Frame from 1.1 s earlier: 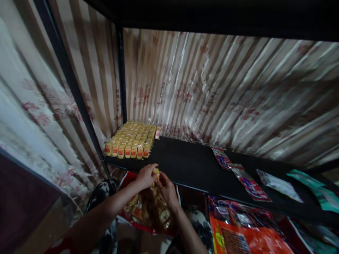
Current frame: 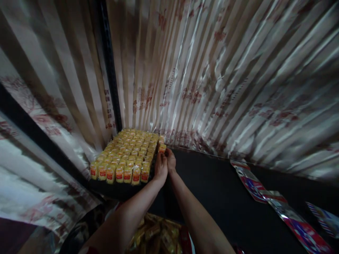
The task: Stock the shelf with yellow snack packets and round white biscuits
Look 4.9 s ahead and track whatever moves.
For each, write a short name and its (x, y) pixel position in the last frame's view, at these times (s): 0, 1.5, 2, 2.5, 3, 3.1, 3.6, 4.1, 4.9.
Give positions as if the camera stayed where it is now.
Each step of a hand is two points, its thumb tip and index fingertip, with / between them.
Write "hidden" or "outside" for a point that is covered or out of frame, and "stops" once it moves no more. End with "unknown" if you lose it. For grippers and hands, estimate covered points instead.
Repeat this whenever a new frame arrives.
yellow snack packet with red label: hidden hidden hidden hidden (122, 246) (127, 243) (150, 239) (159, 220) (165, 163)
left hand: (164, 157)/(161, 152) (160, 203)/(161, 190) (122, 253)/(126, 250) unknown
right hand: (162, 153)/(163, 149) (152, 199)/(150, 187) outside/(119, 243) outside (133, 245)/(132, 231) (136, 245)/(136, 229) (158, 248)/(159, 223) (166, 229)/(169, 213) (165, 169)/(164, 165)

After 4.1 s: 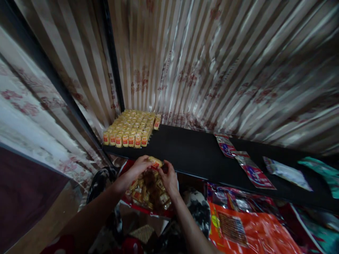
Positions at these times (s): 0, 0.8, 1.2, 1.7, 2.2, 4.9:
yellow snack packet with red label: (155, 162) (160, 134) (159, 127) (157, 126) (157, 123) (157, 127)
left hand: (154, 163)/(154, 162) (160, 137)/(159, 133) (160, 132)/(158, 129) unknown
right hand: (159, 166)/(162, 161) (160, 136)/(160, 134) (159, 129)/(159, 127) (159, 128)/(160, 125) unknown

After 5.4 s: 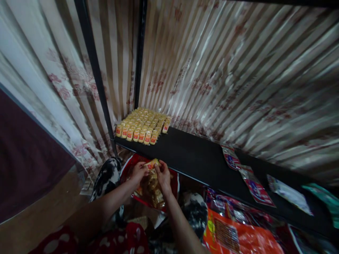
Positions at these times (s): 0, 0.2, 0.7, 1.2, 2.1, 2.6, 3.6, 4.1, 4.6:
yellow snack packet with red label: (152, 164) (159, 159) (169, 146) (167, 132) (166, 128) stops
yellow snack packet with red label: hidden hidden hidden hidden hidden hidden hidden (137, 175) (144, 171)
left hand: (149, 166)/(147, 164) (155, 162)/(153, 161) (162, 152)/(161, 149) (167, 138)/(167, 136) (173, 133)/(173, 128) (165, 145)/(168, 142) (135, 179)/(136, 174) (136, 179)/(137, 177) (140, 177)/(142, 171)
right hand: (156, 164)/(158, 161) (159, 162)/(160, 160) (168, 149)/(169, 146) (168, 137)/(169, 133) (166, 133)/(167, 129) (166, 144)/(167, 139) (136, 179)/(134, 176) (138, 178)/(136, 175) (145, 173)/(145, 172)

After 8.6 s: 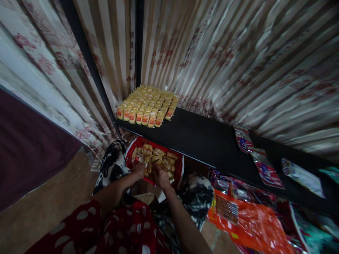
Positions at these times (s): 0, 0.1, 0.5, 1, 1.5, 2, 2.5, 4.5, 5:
yellow snack packet with red label: hidden hidden (146, 162) (151, 162) (166, 150) (173, 123) (170, 116) stops
right hand: (156, 172)/(154, 165) (156, 172)/(154, 164) (158, 168)/(155, 166) (155, 167)/(156, 161) (165, 157)/(165, 152) (173, 127)/(174, 123) (173, 119)/(174, 115) (138, 154)/(136, 152) (138, 149)/(138, 147)

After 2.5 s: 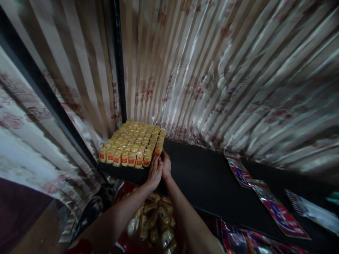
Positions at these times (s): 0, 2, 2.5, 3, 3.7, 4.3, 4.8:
yellow snack packet with red label: hidden hidden (124, 198) (126, 201) (141, 203) (159, 175) (156, 158)
right hand: (160, 157)/(161, 151) (122, 209)/(120, 205) (123, 199)/(124, 194) (127, 206)/(129, 201) (144, 207)/(148, 191) (160, 182)/(162, 174) (157, 162)/(159, 156)

